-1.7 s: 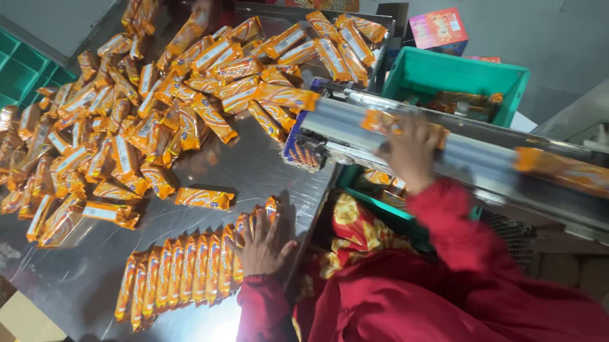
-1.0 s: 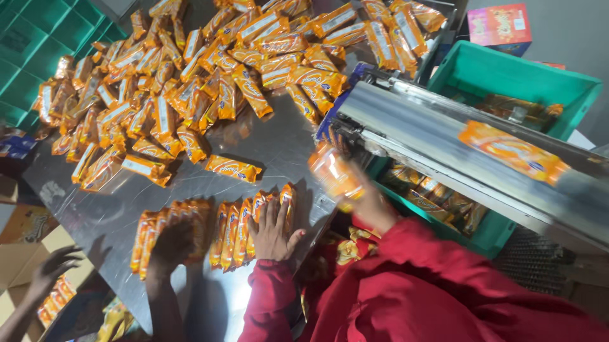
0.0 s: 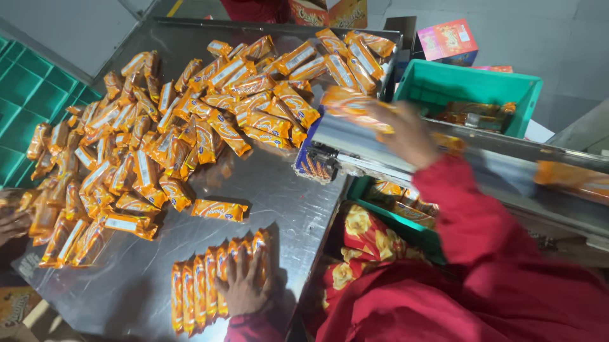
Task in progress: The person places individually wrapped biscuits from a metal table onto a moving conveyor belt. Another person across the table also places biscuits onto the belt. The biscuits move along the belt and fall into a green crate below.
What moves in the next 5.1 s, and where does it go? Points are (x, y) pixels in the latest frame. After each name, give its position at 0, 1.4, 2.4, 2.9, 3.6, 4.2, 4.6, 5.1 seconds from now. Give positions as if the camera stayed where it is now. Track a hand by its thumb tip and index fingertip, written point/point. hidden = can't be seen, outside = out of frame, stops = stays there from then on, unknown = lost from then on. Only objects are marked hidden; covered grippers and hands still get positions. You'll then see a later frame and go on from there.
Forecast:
row of orange biscuit packets: (197, 290) (178, 278) hidden hidden hidden hidden hidden hidden
bunch of orange biscuit packets: (245, 261) (241, 264) (217, 282) (199, 285) hidden hidden hidden hidden
bunch of orange biscuit packets: (360, 109) (408, 134) (276, 240) (245, 265) (237, 274) hidden hidden hidden
bunch of orange biscuit packets: hidden hidden (346, 116) (356, 119) (282, 244) (254, 270) (211, 273) (203, 287)
bunch of orange biscuit packets: hidden hidden hidden hidden (524, 171) (408, 126) (432, 124) (288, 211)
left hand: (272, 278)/(258, 248) (272, 270)/(248, 248) (298, 253)/(275, 231) (274, 271)/(249, 250) (307, 238)/(278, 220) (274, 273)/(257, 251) (233, 276)/(209, 253) (292, 237)/(271, 220)
right hand: (374, 135)/(366, 105) (431, 168)/(427, 137) (331, 154)/(332, 131) (383, 142)/(370, 114) (311, 274)/(304, 237) (414, 156)/(412, 128) (430, 160)/(433, 114) (296, 232)/(306, 193)

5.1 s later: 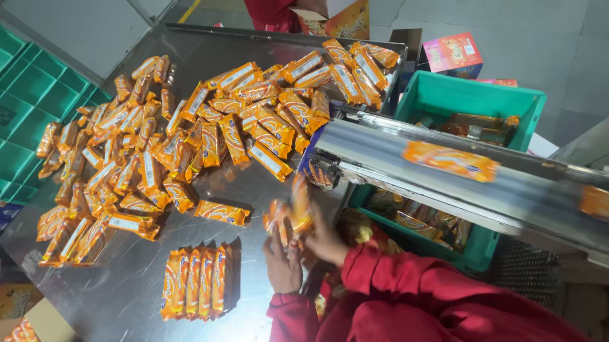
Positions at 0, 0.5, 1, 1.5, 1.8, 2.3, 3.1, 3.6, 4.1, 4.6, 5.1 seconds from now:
bunch of orange biscuit packets: (205, 282) (205, 282) (176, 285) (176, 284) (176, 285) (155, 277) (156, 294) (153, 291) (119, 297) hidden hidden
bunch of orange biscuit packets: (290, 214) (270, 250) (222, 279) (219, 279) (215, 283) (190, 277) (197, 287) (190, 288) (153, 296) hidden hidden
bunch of orange biscuit packets: (449, 161) (326, 130) (391, 127) (290, 230) (269, 257) (233, 257) (233, 272) (225, 276) (187, 283) (172, 290) hidden
bunch of orange biscuit packets: hidden hidden hidden (545, 191) (426, 157) (401, 136) (273, 238) (260, 266) (223, 273) (211, 286) (200, 281)
bunch of orange biscuit packets: hidden hidden hidden hidden hidden hidden (421, 149) (356, 121) (378, 126) (262, 255) (238, 270)
left hand: (293, 240)/(273, 222) (292, 265)/(265, 244) (244, 278)/(219, 259) (300, 238)/(275, 224) (287, 263)/(263, 246) (251, 268)/(226, 251) (294, 246)/(266, 231) (279, 278)/(256, 255) (241, 277)/(219, 255) (292, 257)/(255, 245) (257, 281)/(235, 260)
right hand: (297, 235)/(308, 197) (343, 144)/(333, 124) (401, 152)/(396, 114) (304, 263)/(307, 224) (397, 180)/(392, 156) (421, 166)/(415, 137) (309, 292)/(294, 262) (372, 148)/(359, 125) (403, 159)/(399, 117) (292, 296)/(284, 263) (371, 154)/(366, 127)

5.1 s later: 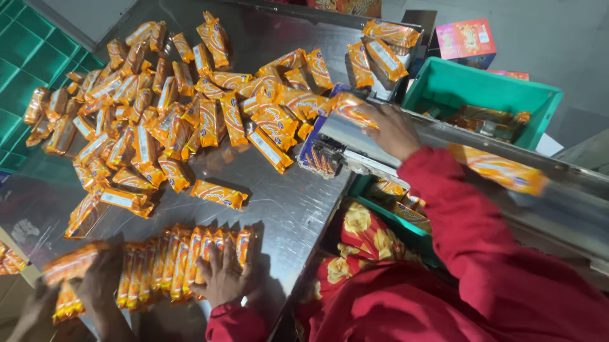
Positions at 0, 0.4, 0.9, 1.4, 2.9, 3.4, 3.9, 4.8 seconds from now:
bunch of orange biscuit packets: (190, 261) (156, 268) (152, 257) hidden hidden hidden hidden hidden
bunch of orange biscuit packets: (230, 251) (198, 263) (194, 268) (194, 268) hidden hidden hidden hidden
bunch of orange biscuit packets: (354, 109) (435, 107) (291, 190) (251, 239) (192, 272) (173, 281) (162, 287) hidden
bunch of orange biscuit packets: hidden hidden (465, 147) (309, 95) (240, 247) (224, 258) (214, 271) (175, 288)
bunch of orange biscuit packets: hidden hidden hidden hidden (370, 117) (391, 113) (329, 176) (225, 264)
left hand: (250, 262)/(227, 240) (222, 263)/(199, 245) (288, 226)/(261, 208) (271, 249)/(253, 227) (277, 257)/(261, 233) (251, 264)/(244, 240) (283, 239)/(250, 221) (250, 253)/(228, 240)
right hand: (370, 134)/(366, 105) (424, 144)/(434, 99) (297, 211)/(311, 173) (333, 115)/(319, 94) (331, 149)/(342, 129) (411, 147)/(410, 113) (334, 204)/(354, 168) (370, 129)/(360, 101)

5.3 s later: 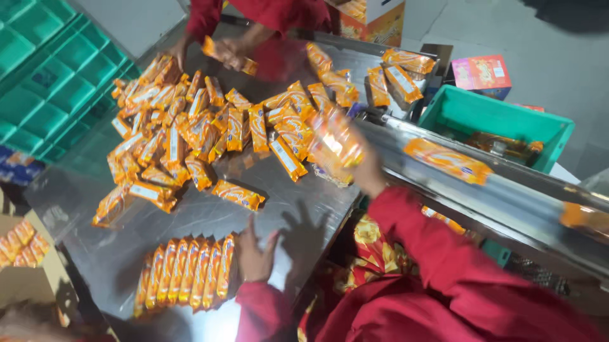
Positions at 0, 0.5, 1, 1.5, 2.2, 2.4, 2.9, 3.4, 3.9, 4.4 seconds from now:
bunch of orange biscuit packets: (335, 143) (260, 253) (222, 257) (217, 259) (211, 264) (211, 264) (204, 260) hidden hidden hidden
bunch of orange biscuit packets: hidden (411, 142) (401, 134) (377, 113) (295, 205) (298, 211) (253, 245) (233, 253) (237, 262) hidden
bunch of orange biscuit packets: hidden hidden hidden hidden hidden hidden (460, 146) (450, 138) (295, 221) (268, 247)
left hand: (278, 232)/(249, 213) (286, 251)/(266, 233) (240, 279)/(241, 255) (255, 260)/(224, 235) (305, 217)/(275, 203) (309, 232)/(291, 209) (275, 259)/(261, 236) (252, 270)/(237, 251) (311, 235)/(287, 215) (293, 259)/(272, 235)
right hand: (337, 161)/(346, 122) (392, 171)/(398, 137) (421, 159)/(421, 136) (394, 144)/(386, 114) (309, 234)/(309, 206) (328, 239)/(329, 233) (461, 175)/(462, 145) (465, 182)/(474, 137) (309, 258)/(310, 236) (379, 141)/(370, 114)

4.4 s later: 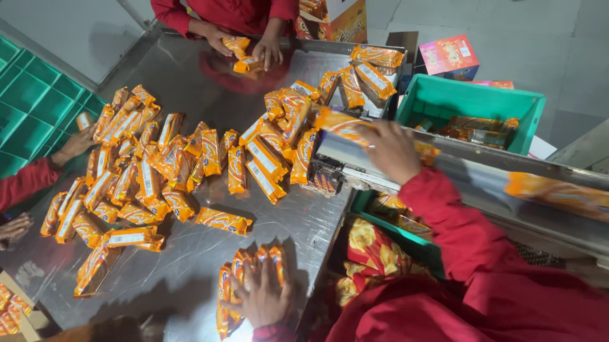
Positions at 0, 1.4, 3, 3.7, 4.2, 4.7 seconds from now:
bunch of orange biscuit packets: (259, 271) (208, 300) hidden hidden hidden hidden
bunch of orange biscuit packets: (347, 125) (265, 264) hidden hidden hidden hidden
bunch of orange biscuit packets: hidden (369, 135) (259, 276) (174, 311) (174, 311) (167, 308)
bunch of orange biscuit packets: hidden hidden (392, 150) (436, 145) (289, 239) (209, 290)
left hand: (287, 279)/(263, 257) (276, 272)/(262, 253) (294, 286)/(267, 262) (227, 298)/(208, 276) (295, 262)/(269, 249) (241, 301)/(222, 277)
right hand: (361, 151)/(349, 126) (373, 165)/(369, 138) (369, 185)/(364, 162) (438, 175)/(441, 136) (301, 278)/(303, 254) (333, 152)/(326, 127)

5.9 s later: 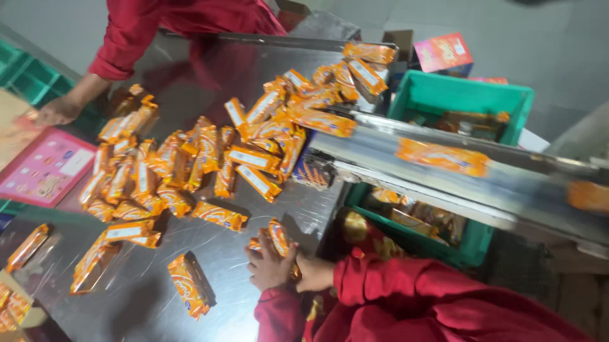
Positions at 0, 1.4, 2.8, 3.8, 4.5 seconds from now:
bunch of orange biscuit packets: hidden (290, 213) (233, 255) (221, 285) (154, 304)
bunch of orange biscuit packets: hidden hidden (443, 137) (259, 257) (194, 289)
bunch of orange biscuit packets: hidden hidden hidden (342, 137) (369, 123)
left hand: (295, 245)/(262, 230) (294, 248)/(267, 233) (299, 251)/(282, 232) (285, 262)/(259, 238) (223, 287)/(187, 265)
right hand: (293, 283)/(287, 248) (302, 241)/(301, 217) (461, 167)/(467, 130) (362, 157)/(351, 139) (387, 154)/(378, 119)

